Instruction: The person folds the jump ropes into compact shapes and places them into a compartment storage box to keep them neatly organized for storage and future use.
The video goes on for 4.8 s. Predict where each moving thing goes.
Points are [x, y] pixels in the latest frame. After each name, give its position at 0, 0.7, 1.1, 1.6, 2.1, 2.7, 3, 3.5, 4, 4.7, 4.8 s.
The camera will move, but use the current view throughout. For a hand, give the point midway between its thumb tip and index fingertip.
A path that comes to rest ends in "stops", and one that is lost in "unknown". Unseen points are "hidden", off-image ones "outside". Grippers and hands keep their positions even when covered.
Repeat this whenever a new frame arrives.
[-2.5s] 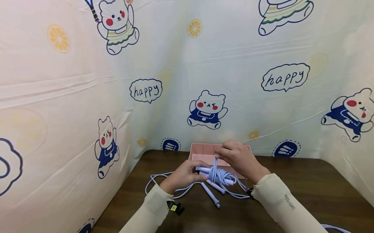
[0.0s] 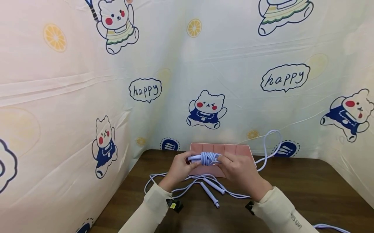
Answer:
light blue jump rope: [207, 159] [213, 173] [212, 175] [211, 168] [204, 155] [196, 148] [198, 151] [207, 170] [210, 177] [208, 163] [208, 162]
left hand: [195, 160] [200, 172] [198, 174] [197, 166] [190, 154] [183, 150] [185, 152] [194, 167] [198, 173] [192, 161] [193, 160]
right hand: [211, 163] [212, 159] [213, 162] [210, 165] [207, 165] [211, 175] [210, 176] [212, 169] [211, 163] [198, 166] [197, 165]

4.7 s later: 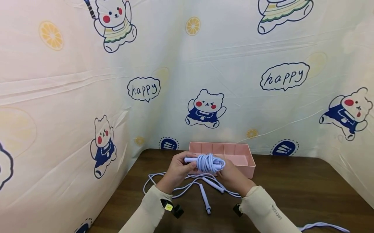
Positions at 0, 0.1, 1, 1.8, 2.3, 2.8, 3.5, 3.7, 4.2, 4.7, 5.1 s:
light blue jump rope: [207, 163] [207, 162] [204, 153] [202, 154] [206, 162] [213, 170] [215, 178] [215, 178] [216, 177] [214, 168] [213, 164]
left hand: [192, 160] [192, 160] [190, 154] [190, 155] [197, 162] [201, 168] [202, 173] [201, 172] [201, 169] [200, 164] [198, 161]
right hand: [197, 166] [196, 165] [194, 171] [196, 179] [199, 172] [210, 162] [208, 164] [207, 168] [206, 164] [206, 156] [206, 164]

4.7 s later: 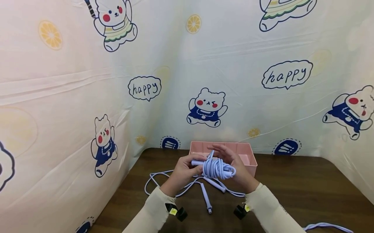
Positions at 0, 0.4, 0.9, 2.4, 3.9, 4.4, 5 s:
light blue jump rope: [215, 168] [213, 164] [211, 162] [213, 153] [226, 147] [232, 145] [236, 140]
left hand: [200, 163] [198, 160] [197, 160] [200, 158] [184, 157] stops
right hand: [207, 156] [207, 163] [204, 163] [212, 152] [227, 142] [233, 139] [237, 134]

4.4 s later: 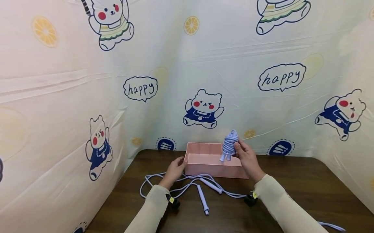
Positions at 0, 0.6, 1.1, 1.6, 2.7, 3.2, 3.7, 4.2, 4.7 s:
light blue jump rope: [230, 146] [233, 141] [230, 144] [228, 151] [227, 157] stops
right hand: [230, 140] [233, 135] [229, 138] [225, 146] [223, 155] [224, 157] [223, 156] [223, 157] [225, 154]

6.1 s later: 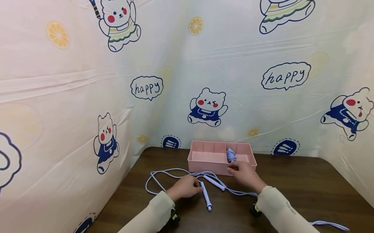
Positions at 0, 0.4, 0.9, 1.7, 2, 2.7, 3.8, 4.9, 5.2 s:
light blue jump rope: [206, 187] [207, 187] [207, 187] [204, 178] [206, 175] [206, 170] [211, 188] [211, 182] [205, 175]
left hand: [194, 192] [197, 194] [199, 195] [198, 179] [201, 177] [202, 166] [209, 190] [201, 186] [195, 181]
right hand: [222, 169] [215, 176] [212, 188] [205, 191] [204, 186] [202, 185] [212, 173] [223, 173] [237, 170]

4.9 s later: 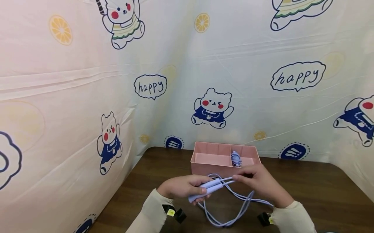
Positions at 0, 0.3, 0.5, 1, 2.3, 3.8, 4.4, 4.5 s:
light blue jump rope: [215, 186] [208, 179] [209, 179] [216, 181] [211, 160] [222, 180] [217, 166] [218, 168]
left hand: [204, 192] [198, 186] [197, 185] [209, 193] [206, 161] [213, 189] [209, 166] [209, 167]
right hand: [228, 179] [244, 176] [247, 169] [244, 152] [232, 177] [216, 172] [215, 180] [214, 182]

